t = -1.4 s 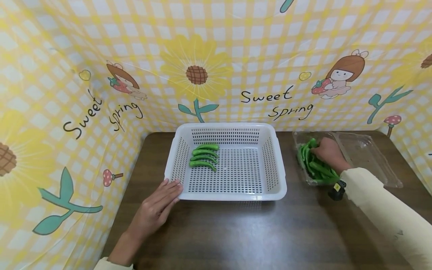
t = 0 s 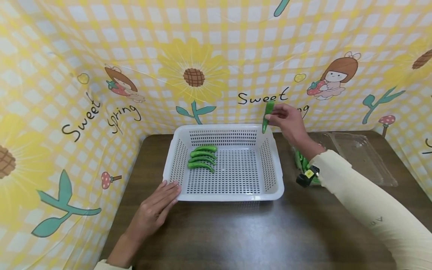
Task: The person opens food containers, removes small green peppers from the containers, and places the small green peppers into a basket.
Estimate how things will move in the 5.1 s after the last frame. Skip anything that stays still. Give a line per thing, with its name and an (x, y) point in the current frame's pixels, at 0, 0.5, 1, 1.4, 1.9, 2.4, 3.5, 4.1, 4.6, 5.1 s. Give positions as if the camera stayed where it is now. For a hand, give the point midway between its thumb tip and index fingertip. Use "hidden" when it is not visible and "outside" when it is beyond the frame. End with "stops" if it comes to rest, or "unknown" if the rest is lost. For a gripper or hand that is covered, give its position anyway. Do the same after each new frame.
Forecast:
small green pepper: (267, 116) (236, 118) (203, 137) (195, 163) (194, 170) stops
small green pepper: (305, 147) (305, 147) (305, 147) (305, 147) (305, 147) (305, 147) hidden (306, 144) (293, 128) (260, 119)
right hand: (260, 113) (228, 115) (197, 139) (190, 162) (192, 169) (212, 145) (297, 145) (302, 143) (285, 129) (251, 121)

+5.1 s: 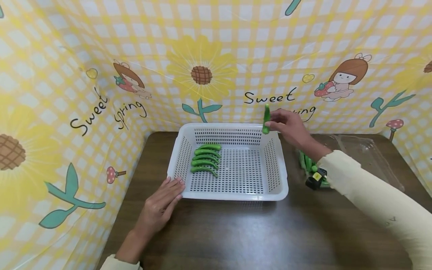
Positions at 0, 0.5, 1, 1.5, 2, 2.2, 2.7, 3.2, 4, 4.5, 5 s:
small green pepper: (267, 119) (220, 131) (203, 163) (200, 174) (204, 173) stops
small green pepper: (308, 161) (308, 161) (308, 161) (308, 161) (308, 161) (308, 161) (308, 161) (307, 158) (307, 138) (283, 125) (250, 123)
right hand: (257, 121) (212, 134) (198, 164) (196, 173) (199, 164) (215, 144) (299, 144) (300, 156) (299, 131) (276, 119) (243, 116)

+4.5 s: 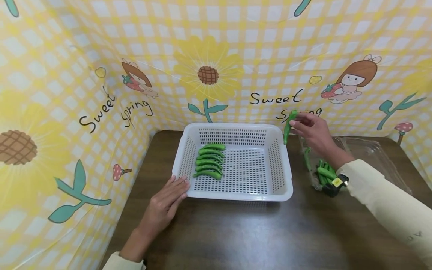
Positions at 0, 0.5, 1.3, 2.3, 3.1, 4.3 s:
small green pepper: (289, 126) (256, 124) (213, 159) (204, 179) stops
small green pepper: (327, 173) (327, 173) (327, 173) (327, 173) (327, 173) (325, 164)
right hand: (282, 120) (249, 117) (201, 158) (192, 177) (299, 140) (315, 164)

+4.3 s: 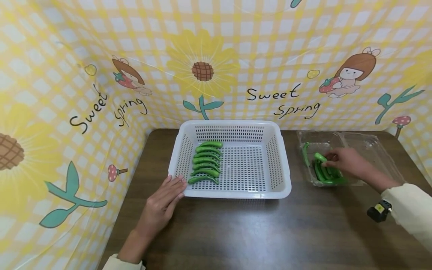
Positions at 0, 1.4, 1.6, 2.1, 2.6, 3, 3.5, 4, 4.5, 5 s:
small green pepper: (323, 160) (274, 119) (258, 119) (240, 127) (229, 142) (230, 144) (236, 145) stops
right hand: (313, 160) (267, 114) (252, 114) (229, 126) (222, 141) (222, 144) (241, 128) (298, 139) (299, 153) (302, 151)

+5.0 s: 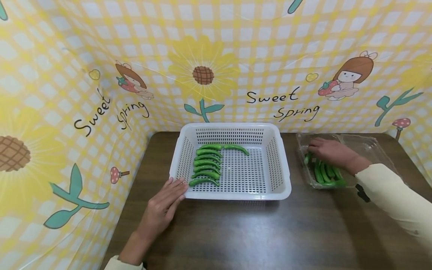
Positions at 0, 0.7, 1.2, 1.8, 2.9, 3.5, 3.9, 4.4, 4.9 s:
small green pepper: (307, 157) (305, 129) (277, 123) (245, 128) (231, 153) (236, 153) stops
right hand: (302, 154) (294, 128) (267, 121) (236, 129) (225, 151) (239, 138) (283, 133) (305, 163) (303, 168)

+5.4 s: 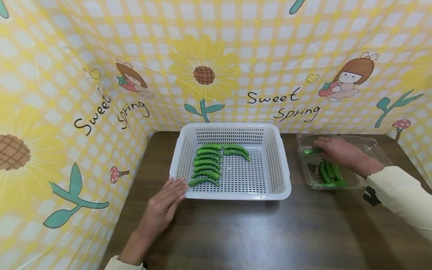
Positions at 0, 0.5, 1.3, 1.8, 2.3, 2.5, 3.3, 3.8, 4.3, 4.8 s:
small green pepper: (313, 151) (308, 133) (261, 128) (234, 136) (233, 157) (233, 158) (237, 158) stops
right hand: (307, 153) (298, 135) (252, 127) (228, 137) (227, 153) (226, 156) (250, 139) (303, 149) (310, 171) (309, 160)

